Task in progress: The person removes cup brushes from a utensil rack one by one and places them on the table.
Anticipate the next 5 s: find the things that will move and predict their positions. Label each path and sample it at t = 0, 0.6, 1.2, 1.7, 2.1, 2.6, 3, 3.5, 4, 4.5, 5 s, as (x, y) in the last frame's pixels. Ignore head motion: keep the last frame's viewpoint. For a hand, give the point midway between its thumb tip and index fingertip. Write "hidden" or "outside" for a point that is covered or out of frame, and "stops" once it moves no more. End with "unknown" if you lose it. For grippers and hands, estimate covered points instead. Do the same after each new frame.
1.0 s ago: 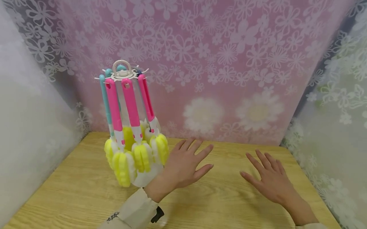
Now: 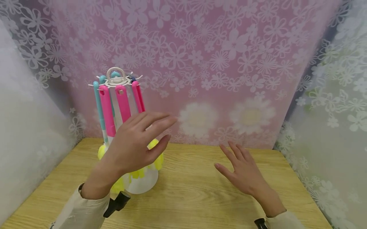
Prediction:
white rotating utensil rack: (127, 127) (127, 127) (132, 136) (132, 137) (132, 137) (131, 137) (130, 136) (130, 133) stops
pink-handled yellow sponge brush: (145, 124) (145, 124) (145, 124) (145, 124) (145, 124) (145, 124) (145, 124) (147, 125) (152, 123) (181, 138) (180, 169)
left hand: (176, 128) (129, 89) (127, 89) (128, 93) (129, 91) (127, 91) stops
right hand: (222, 155) (221, 159) (221, 164) (219, 166) (213, 160) (185, 138) (155, 127) (147, 120) (155, 118) (184, 128) (184, 154)

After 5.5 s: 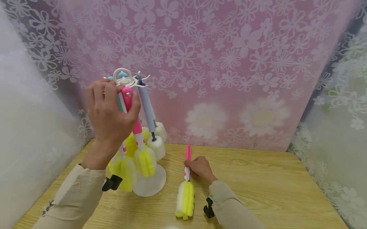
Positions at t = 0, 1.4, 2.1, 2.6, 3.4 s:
blue-handled white sponge brush: (150, 120) (150, 120) (152, 120) (152, 123) (161, 124)
left hand: (132, 91) (133, 90) (130, 90) (125, 90) (122, 90)
right hand: (192, 166) (172, 130) (156, 122) (155, 122) (163, 122)

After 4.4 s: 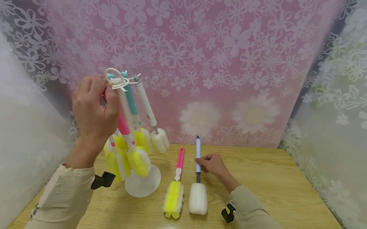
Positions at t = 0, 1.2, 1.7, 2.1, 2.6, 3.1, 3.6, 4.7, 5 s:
blue-handled white sponge brush: (198, 173) (195, 181) (196, 185) stops
white-handled white sponge brush: (150, 115) (150, 115) (150, 115) (150, 115) (150, 115) (144, 130) (158, 125) (213, 177) (212, 180)
left hand: (114, 90) (115, 91) (122, 92) (115, 89) (114, 90) (123, 93) stops
right hand: (200, 161) (197, 168) (202, 163) (198, 154) (172, 133) (149, 117) (165, 113) (214, 160) (212, 164)

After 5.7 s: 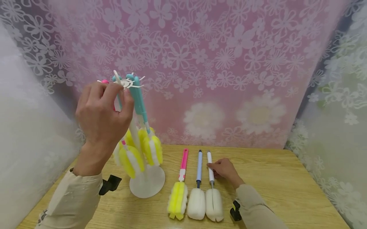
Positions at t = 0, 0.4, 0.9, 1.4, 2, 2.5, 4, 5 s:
teal-handled yellow sponge brush: (146, 122) (146, 122) (146, 122) (146, 122) (141, 128) (145, 128) (229, 180) (227, 184)
left hand: (125, 92) (126, 90) (126, 90) (127, 90) (134, 91) (131, 92) stops
right hand: (213, 167) (220, 158) (193, 140) (154, 125) (143, 121) (147, 119) (231, 165) (230, 167)

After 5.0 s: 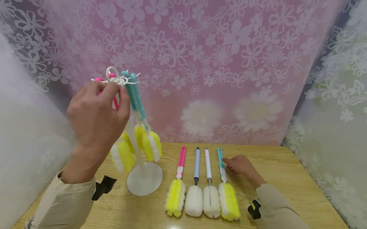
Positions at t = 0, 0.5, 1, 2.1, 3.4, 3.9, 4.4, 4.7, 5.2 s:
teal-handled yellow sponge brush: (144, 118) (144, 118) (144, 118) (141, 124) (255, 143) (248, 176) (243, 179) stops
right hand: (228, 164) (225, 149) (195, 144) (143, 119) (256, 131) (247, 160) (241, 168) (240, 169) (245, 158)

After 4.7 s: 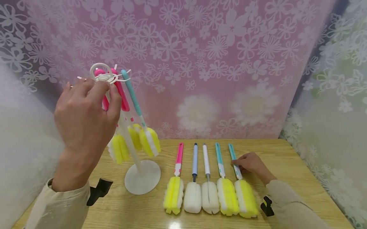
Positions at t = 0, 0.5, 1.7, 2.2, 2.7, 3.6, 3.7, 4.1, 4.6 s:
teal-handled yellow sponge brush: (140, 115) (140, 115) (140, 115) (137, 127) (135, 127) (226, 121) (240, 125) (267, 151) (277, 163)
right hand: (238, 165) (243, 153) (167, 127) (140, 121) (137, 122) (230, 112) (245, 115) (274, 136) (281, 146)

